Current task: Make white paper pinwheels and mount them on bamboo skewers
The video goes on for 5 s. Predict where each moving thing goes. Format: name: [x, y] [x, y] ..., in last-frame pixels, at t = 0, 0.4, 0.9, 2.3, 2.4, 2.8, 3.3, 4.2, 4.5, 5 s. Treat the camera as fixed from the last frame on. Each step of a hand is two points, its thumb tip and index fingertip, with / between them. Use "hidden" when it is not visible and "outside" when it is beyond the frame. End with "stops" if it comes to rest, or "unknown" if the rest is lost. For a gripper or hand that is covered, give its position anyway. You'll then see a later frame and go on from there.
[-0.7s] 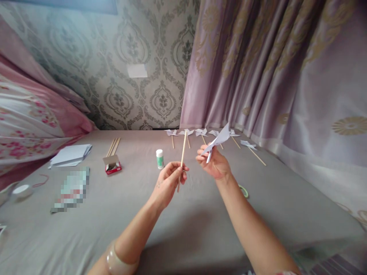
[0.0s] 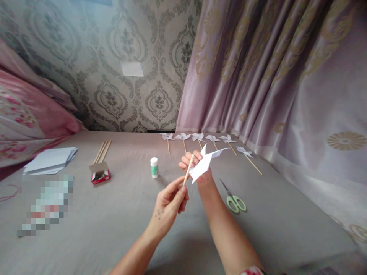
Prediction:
white paper pinwheel: [204, 163] [200, 165] [199, 165] [177, 153] [179, 152] [182, 152] [175, 156] [170, 158] stops
bamboo skewer: [186, 178] [183, 179] [184, 180] [171, 175] [172, 181] [176, 178] [169, 185] hidden hidden hidden
left hand: [187, 188]/[189, 176] [184, 188]/[186, 177] [184, 190]/[188, 179] [175, 180]/[176, 172] [177, 177]/[178, 171] [184, 155]/[181, 152] [178, 161]/[173, 160] [172, 162]/[168, 163] stops
right hand: [201, 156]/[197, 163] [195, 157]/[195, 166] [194, 159]/[195, 165] [179, 154]/[177, 151] [180, 152]/[179, 149] [182, 152]/[180, 148] [175, 158]/[174, 157] [168, 159]/[172, 165] stops

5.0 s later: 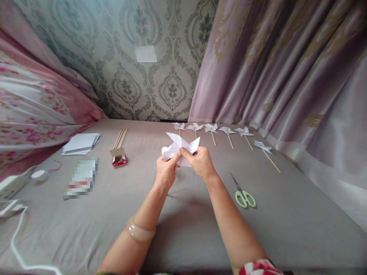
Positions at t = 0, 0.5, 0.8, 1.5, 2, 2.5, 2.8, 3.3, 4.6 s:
white paper pinwheel: [181, 148] [187, 142] [212, 137] [203, 136] [203, 135] [203, 136] [203, 136] [203, 136] [196, 129]
bamboo skewer: hidden [179, 172] [197, 163] [189, 159] [189, 159] [189, 159] [188, 159] [188, 159] [191, 154]
left hand: [183, 153]/[178, 155] [187, 152]/[184, 149] [202, 171]/[199, 169] [188, 170]/[189, 170] [187, 170]/[188, 169] [187, 170]/[189, 169] [187, 170]/[188, 169] [187, 170]/[188, 169] [193, 174]/[192, 165]
right hand: [179, 149]/[180, 154] [186, 143]/[186, 147] [214, 135]/[211, 138] [228, 140]/[225, 124] [222, 149]/[222, 130] [221, 152]/[217, 140] [219, 149]/[213, 138] [218, 153]/[213, 141] [187, 169]/[186, 168]

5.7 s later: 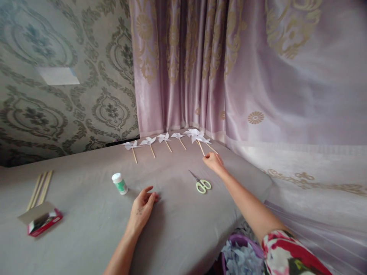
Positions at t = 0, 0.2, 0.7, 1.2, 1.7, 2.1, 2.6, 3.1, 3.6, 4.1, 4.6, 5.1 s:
white paper pinwheel: [197, 137] [198, 137] [191, 143] [190, 144] stops
left hand: [157, 192]/[154, 188] [157, 193]/[154, 189] [157, 194]/[155, 189] [157, 194]/[155, 190] [157, 194]/[156, 190] [156, 194]/[156, 190] [156, 194]/[156, 190] [156, 199]/[159, 192] [144, 200]/[147, 201] outside outside outside
right hand: [205, 159]/[204, 159] [208, 156]/[207, 156] [203, 157]/[202, 156] [203, 156]/[201, 156] [202, 157]/[203, 158] [203, 157]/[203, 158] [203, 157]/[203, 158] [203, 161]/[202, 160] [170, 187]/[176, 190] [169, 194]/[175, 196] stops

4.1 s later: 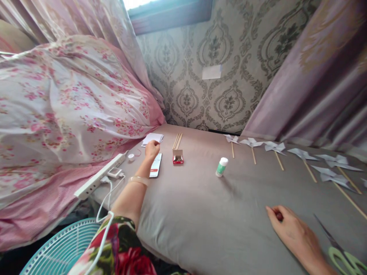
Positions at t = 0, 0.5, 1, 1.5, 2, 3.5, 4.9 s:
square white paper sheet: hidden [156, 137] [156, 137] [156, 137] [156, 138] [157, 137] [219, 148]
left hand: [158, 145]/[161, 144] [154, 142]/[156, 140] [155, 144]/[157, 142] [154, 140]/[155, 142] [154, 141]/[155, 141] [156, 139]/[153, 138] [217, 153]/[218, 155]

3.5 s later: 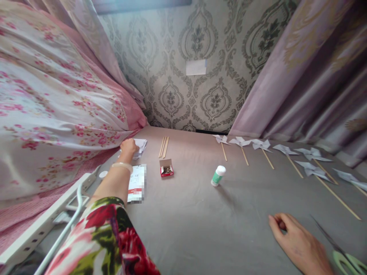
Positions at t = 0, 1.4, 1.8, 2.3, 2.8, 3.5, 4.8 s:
square white paper sheet: [138, 145] [220, 162] [263, 202] [266, 204] [264, 204] [264, 199] [257, 174]
green-handled scissors: [338, 251] [338, 251] [338, 251] [338, 251] [338, 251] [338, 251] [320, 231]
left hand: [137, 147]/[134, 147] [218, 168]/[219, 170] [261, 216]/[258, 215] [262, 215]/[242, 197] [268, 218]/[253, 214] [266, 216]/[257, 216] [262, 192]/[250, 190]
right hand: [270, 219]/[276, 227] [272, 214]/[274, 223] [260, 213]/[249, 205] [262, 207]/[257, 202] [259, 207]/[257, 212] [297, 222]/[283, 225] [339, 250]/[321, 244]

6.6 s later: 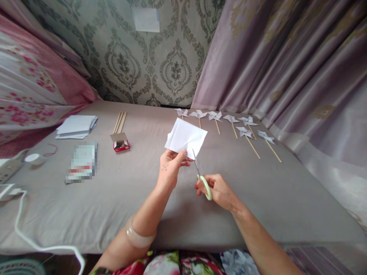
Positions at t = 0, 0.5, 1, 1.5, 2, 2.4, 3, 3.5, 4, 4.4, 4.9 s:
square white paper sheet: [187, 138] [188, 138] [188, 139] [189, 138] [190, 139] [195, 141] [196, 141] [195, 143] [196, 143] [191, 139] [199, 150]
green-handled scissors: [200, 178] [200, 177] [200, 176] [201, 176] [201, 175] [204, 172] [204, 172] [204, 172] [203, 172] [210, 188] [225, 145]
left hand: [190, 150]/[186, 150] [191, 150]/[187, 150] [192, 151]/[187, 149] [192, 151]/[188, 150] [195, 152]/[191, 153] [200, 156]/[196, 156] [200, 156]/[196, 155] [198, 156]/[194, 155] [197, 156]/[196, 157] [190, 151]/[189, 151] [196, 158]/[196, 154]
right hand: [193, 184]/[197, 193] [192, 185]/[199, 193] [191, 185]/[201, 193] [192, 184]/[201, 193] [191, 184]/[201, 193] [194, 180]/[202, 188] [195, 179]/[202, 189] [194, 178]/[201, 189] [194, 177]/[201, 189] [202, 204]/[210, 203] [213, 151]/[215, 153]

